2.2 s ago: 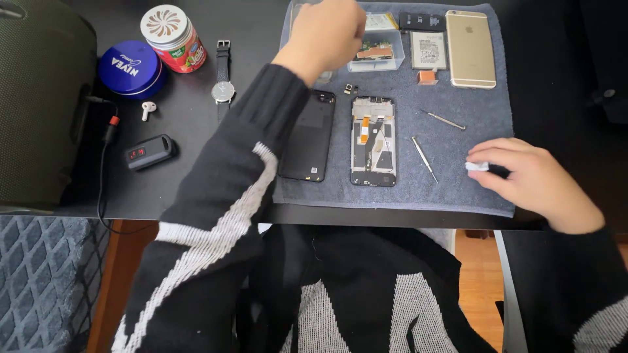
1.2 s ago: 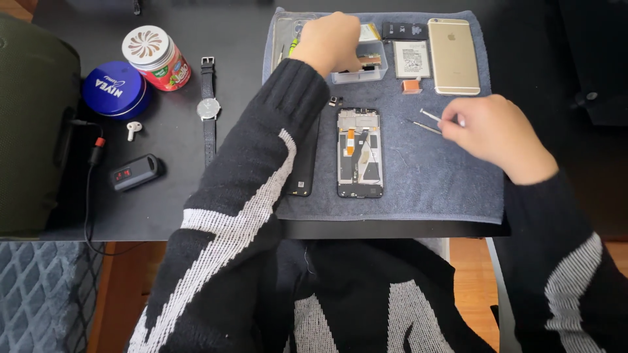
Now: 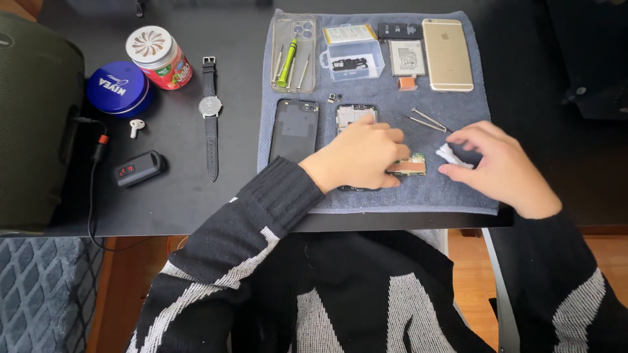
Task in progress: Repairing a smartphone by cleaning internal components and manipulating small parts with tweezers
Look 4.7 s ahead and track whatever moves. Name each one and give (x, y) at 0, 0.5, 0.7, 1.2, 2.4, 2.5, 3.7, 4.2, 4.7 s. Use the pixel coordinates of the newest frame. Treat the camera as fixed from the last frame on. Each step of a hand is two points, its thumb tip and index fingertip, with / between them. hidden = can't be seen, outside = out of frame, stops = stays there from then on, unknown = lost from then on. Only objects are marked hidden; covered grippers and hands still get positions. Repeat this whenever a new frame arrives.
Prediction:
green circuit board with copper foil: (406, 165) (414, 156) (419, 160) (399, 166) (415, 177) stops
small white cleaning wipe: (450, 155) (443, 150) (452, 139) (398, 159) (415, 150) (413, 155) (422, 162) (432, 161) (421, 154)
left hand: (397, 183)/(387, 166) (399, 161)/(385, 160) (410, 155)/(400, 157) (392, 179)/(391, 157) (412, 164)/(411, 133) (416, 167)/(418, 149) (417, 157)/(426, 154) (418, 164)/(428, 156) (403, 191)/(425, 131)
right hand: (443, 173)/(447, 145) (449, 157)/(448, 156) (457, 143)/(455, 143) (410, 160)/(406, 162) (427, 152)/(425, 146) (421, 158)/(422, 144) (418, 172)/(428, 168) (422, 166)/(429, 156) (426, 155)/(421, 150)

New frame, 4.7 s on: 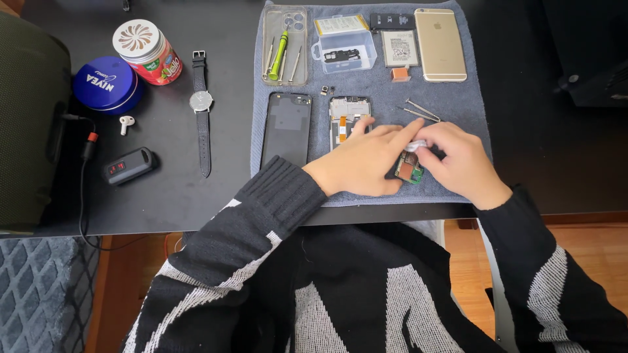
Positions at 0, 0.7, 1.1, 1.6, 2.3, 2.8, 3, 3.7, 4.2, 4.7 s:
small white cleaning wipe: (416, 146) (421, 146) (405, 165) (406, 168) (406, 175) (404, 172) (405, 174) stops
right hand: (421, 146)/(416, 142) (420, 146)/(416, 144) (410, 162)/(403, 163) (407, 168)/(402, 167) (409, 175)/(398, 174) (407, 173)/(396, 170) (412, 172)/(401, 169) (414, 180)/(396, 179) stops

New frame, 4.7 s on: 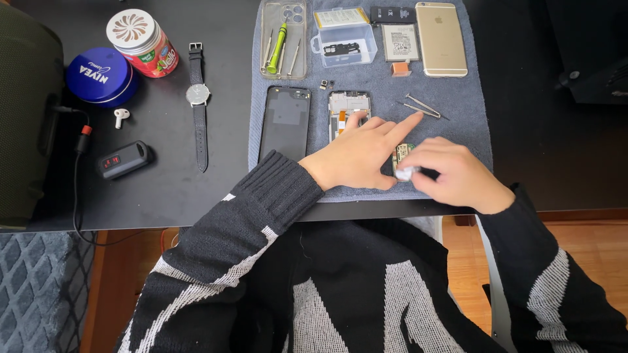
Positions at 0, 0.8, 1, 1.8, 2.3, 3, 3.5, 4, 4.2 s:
small white cleaning wipe: (404, 174) (404, 174) (401, 167) (404, 169) (404, 154) (400, 166) (408, 161) (422, 144) (417, 157)
right hand: (412, 172)/(395, 170) (403, 170)/(399, 174) (401, 166)/(399, 170) (404, 167)/(402, 174) (409, 153)/(400, 149) (406, 161)/(396, 161) (410, 157)/(401, 158) (425, 144)/(415, 141) (420, 154)/(409, 152)

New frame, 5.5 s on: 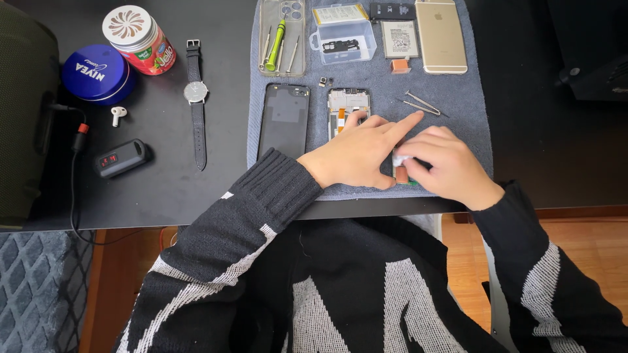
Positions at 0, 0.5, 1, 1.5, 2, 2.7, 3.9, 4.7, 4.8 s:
small white cleaning wipe: (400, 159) (400, 156) (402, 165) (401, 174) (404, 173) (405, 165) (401, 159) (404, 160) (406, 154)
right hand: (406, 156)/(397, 155) (405, 154)/(395, 149) (405, 164)/(390, 158) (406, 171)/(390, 168) (408, 171)/(393, 168) (406, 166)/(393, 163) (405, 158)/(393, 153) (405, 160)/(393, 154) (408, 154)/(398, 149)

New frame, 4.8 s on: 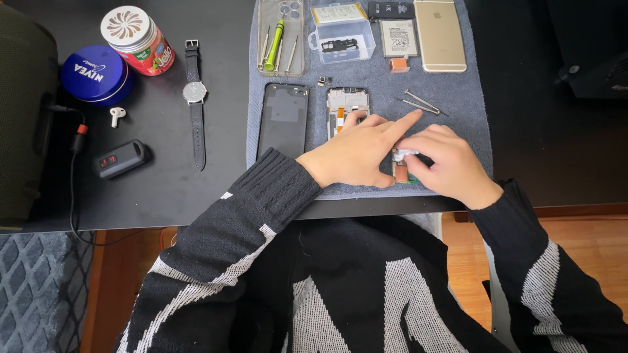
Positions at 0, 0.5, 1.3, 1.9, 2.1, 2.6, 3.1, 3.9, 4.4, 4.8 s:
small white cleaning wipe: (405, 153) (405, 154) (406, 153) (406, 158) (407, 157) (409, 156) (421, 149) (422, 148) (405, 163) (402, 169)
right hand: (408, 153)/(397, 148) (408, 153)/(398, 148) (409, 153)/(397, 149) (408, 157)/(397, 151) (408, 158)/(397, 152) (411, 155)/(402, 152) (420, 148)/(415, 152) (421, 145)/(415, 150) (407, 159)/(399, 162) (405, 164)/(400, 173)

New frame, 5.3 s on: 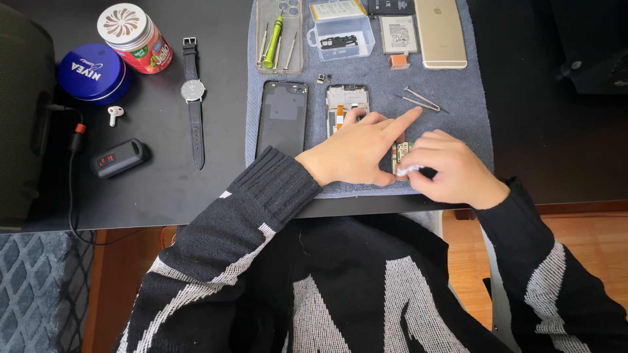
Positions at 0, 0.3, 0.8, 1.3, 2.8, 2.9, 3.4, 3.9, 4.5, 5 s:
small white cleaning wipe: (408, 170) (409, 175) (403, 173) (403, 166) (404, 153) (405, 159) (404, 171) (402, 173) (406, 169) (399, 151)
right hand: (406, 166)/(402, 174) (406, 172)/(401, 178) (399, 171)/(395, 175) (401, 164)/(396, 167) (404, 152)/(397, 152) (403, 158)/(395, 158) (402, 170)/(392, 173) (400, 173)/(392, 175) (405, 167)/(398, 173) (402, 149)/(395, 148)

